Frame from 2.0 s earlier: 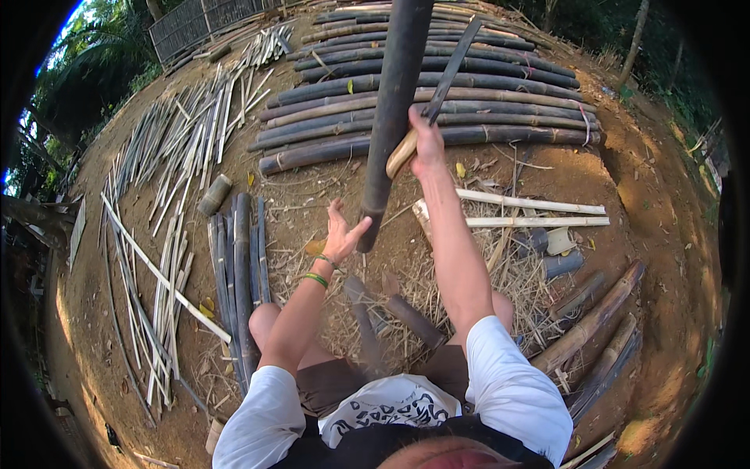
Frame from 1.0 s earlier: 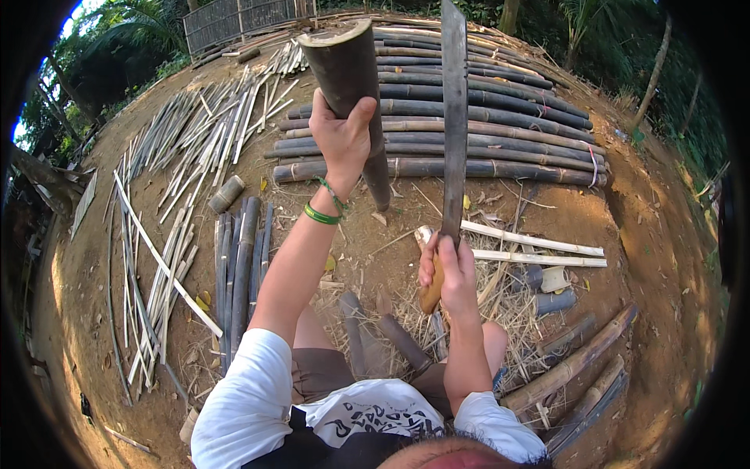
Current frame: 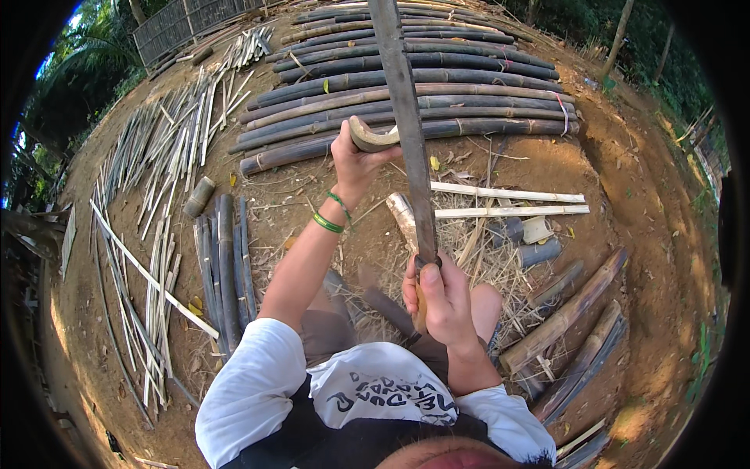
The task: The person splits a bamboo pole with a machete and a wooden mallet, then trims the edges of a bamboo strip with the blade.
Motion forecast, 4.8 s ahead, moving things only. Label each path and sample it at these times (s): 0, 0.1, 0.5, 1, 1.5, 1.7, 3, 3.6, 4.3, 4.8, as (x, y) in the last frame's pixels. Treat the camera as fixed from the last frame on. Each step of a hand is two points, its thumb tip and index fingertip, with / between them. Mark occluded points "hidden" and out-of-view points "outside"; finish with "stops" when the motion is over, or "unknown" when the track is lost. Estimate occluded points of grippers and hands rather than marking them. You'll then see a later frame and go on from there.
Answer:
machete with wooden handle: (415, 164) (410, 166) (408, 169) (395, 181) (424, 172) (420, 167) (430, 141) (373, 154) (391, 150) (418, 157)
dark half-round bamboo pole: (373, 141) (373, 142) (379, 149) (375, 167) (401, 155) (398, 155) (393, 122) (361, 117) (374, 120) (391, 123)
left hand: (403, 150)/(369, 133) (404, 154)/(369, 138) (408, 160)/(368, 146) (397, 175)/(367, 159) (338, 164)/(336, 83) (384, 58)/outside (526, 3)/outside (330, 34)/(345, 68) (340, 51)/(369, 68) (443, 25)/outside
right hand: (422, 267)/(408, 276) (417, 269)/(405, 281) (421, 275)/(409, 286) (414, 295)/(415, 299) (433, 281)/(433, 288) (435, 278)/(437, 285) (436, 224)/(434, 243) (357, 213)/(377, 218) (382, 210)/(398, 230) (409, 224)/(424, 241)

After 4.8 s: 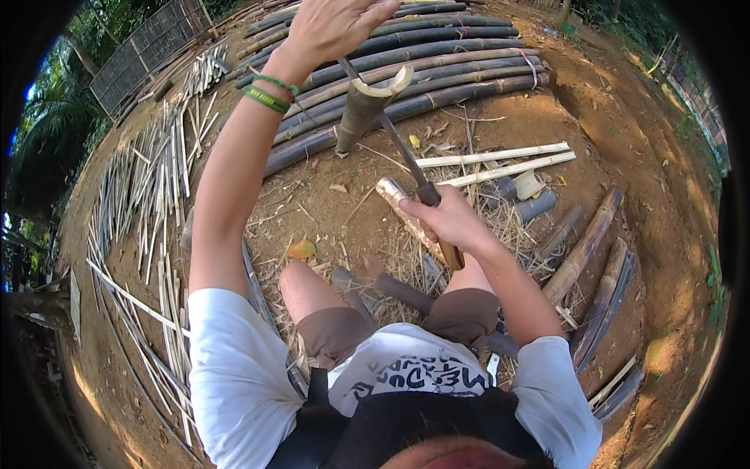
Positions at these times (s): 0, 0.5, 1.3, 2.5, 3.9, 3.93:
machete with wooden handle: (395, 138) (298, 100) (220, 73) (282, 71) (323, 112) (321, 114)
wooden log mallet: (410, 218) (410, 218) (405, 216) outside (416, 231) (416, 231)
dark half-round bamboo pole: (361, 111) (331, 91) (269, 77) (311, 73) (288, 78) (284, 81)
left hand: (392, 4)/outside (283, 136)/(281, 134) (206, 130)/(195, 140) (268, 120)/(255, 117) (237, 65)/(223, 61) (231, 54)/(220, 52)
right hand: (402, 205)/(420, 218) (314, 118)/(285, 145) (413, 244)/(420, 242) (419, 4)/outside (337, 144)/(346, 143) (335, 149)/(346, 147)

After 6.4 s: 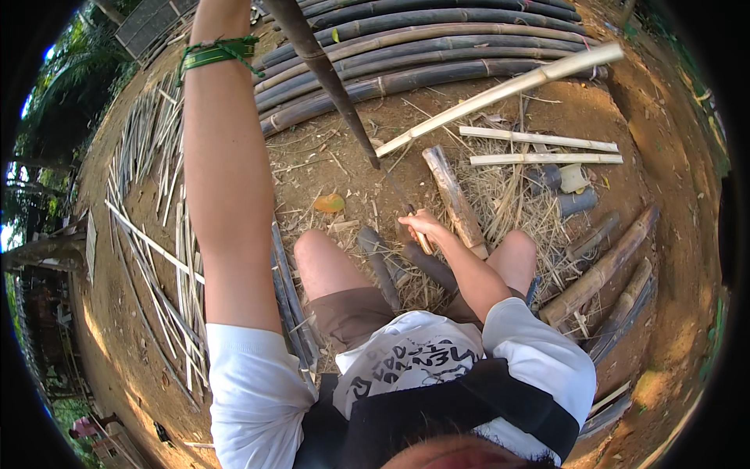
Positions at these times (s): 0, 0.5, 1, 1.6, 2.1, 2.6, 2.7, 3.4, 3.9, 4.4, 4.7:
machete with wooden handle: (414, 216) (439, 216) (453, 235) (455, 240) (461, 247) (453, 225) (454, 225) (449, 227) (440, 252) (449, 248) (435, 213)
dark half-round bamboo pole: (322, 68) (354, 14) outside (528, 85) (531, 112) stops
dark half-round bamboo pole: (256, 249) (256, 249) (256, 249) (256, 249) (256, 249) (261, 281) (260, 280) (216, 273) (175, 167) (293, 75) (322, 64)
right hand: (398, 218)/(409, 225) (424, 223)/(437, 236) (439, 251)/(446, 258) (448, 257)/(450, 265) (458, 257)/(463, 263) (457, 251)/(465, 254) (459, 249)/(467, 252) (446, 251)/(452, 256) (431, 253)/(435, 260) (440, 254)/(441, 261) (430, 229)/(436, 244)

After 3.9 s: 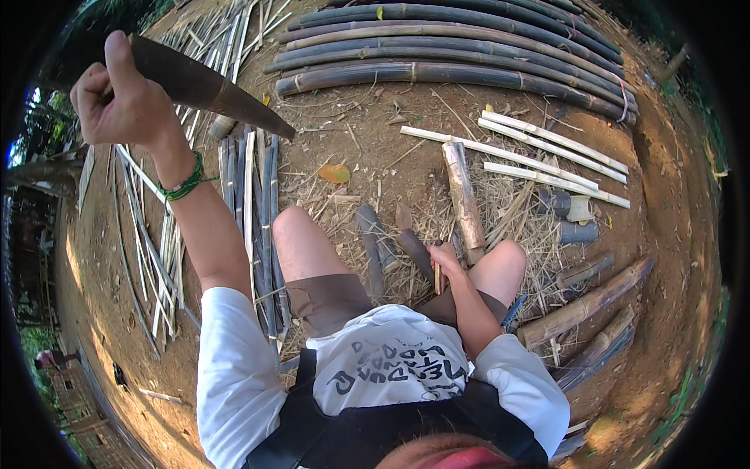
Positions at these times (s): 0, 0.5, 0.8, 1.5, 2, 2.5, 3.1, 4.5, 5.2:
machete with wooden handle: (436, 249) (445, 247) (443, 207) (513, 133) (495, 134) (485, 133) (491, 135) (487, 132) (491, 137)
dark half-round bamboo pole: (199, 84) (348, 24) (384, 21) (482, 84) (471, 89) (470, 106) (473, 107) (470, 106) (479, 109)
left hand: (120, 31)/(120, 86) outside outside (495, 96)/(471, 57) (485, 112)/(452, 68) (497, 143)/(442, 36) (503, 144)/(447, 37) (496, 144)/(436, 32) (505, 152)/(463, 55)
right hand: (426, 247)/(429, 255) (435, 251)/(435, 258) (434, 222)/(437, 238) (508, 275)/(480, 281) (501, 282)/(473, 292) (495, 287)/(478, 300) (501, 290)/(480, 304) (499, 295)/(481, 311) (504, 296)/(488, 310)

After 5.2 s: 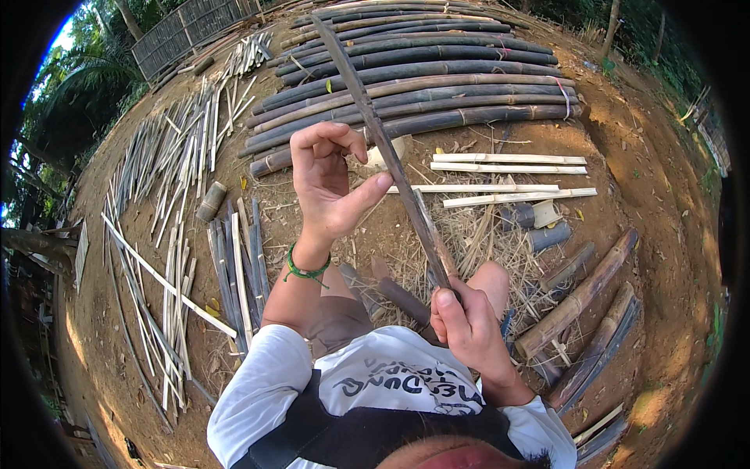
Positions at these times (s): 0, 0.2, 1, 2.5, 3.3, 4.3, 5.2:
machete with wooden handle: (396, 174) (406, 173) (397, 174) (388, 138) (403, 149) (219, 75) (261, 57)
wooden log mallet: (436, 239) (436, 239) (436, 239) (436, 239) (436, 239) (427, 235) (397, 1)
dark half-round bamboo pole: (377, 156) (379, 155) (379, 155) (346, 137) (357, 114) (308, 80) (308, 59)
right hand: (437, 291)/(436, 310) (444, 292)/(442, 318) (443, 282)/(447, 305) (440, 234)/(447, 270) (431, 201)/(437, 237) (432, 276)/(448, 267) (423, 49)/(446, 19)

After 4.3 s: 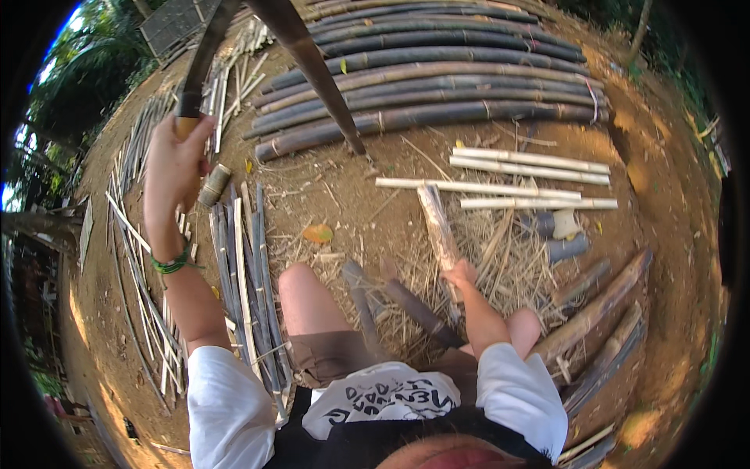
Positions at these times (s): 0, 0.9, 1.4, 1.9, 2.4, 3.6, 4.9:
machete with wooden handle: (202, 61) (250, 37) (274, 47) (275, 68) (286, 73) (326, 87) (359, 138)
wooden log mallet: (441, 237) outside hidden outside (404, 33) (430, 249) (430, 271)
dark half-round bamboo pole: (311, 64) (309, 39) (325, 49) (319, 59) (325, 59) (335, 63) (275, 110)
left hand: (215, 117)/(204, 129) (235, 119)/(224, 123) (251, 125)/(239, 120) (260, 144)/(245, 140) (270, 140)/(257, 132) (333, 131)/(314, 133) (196, 4)/(234, 11)
right hand: (442, 279)/(459, 269) (460, 34)/(487, 0) unknown

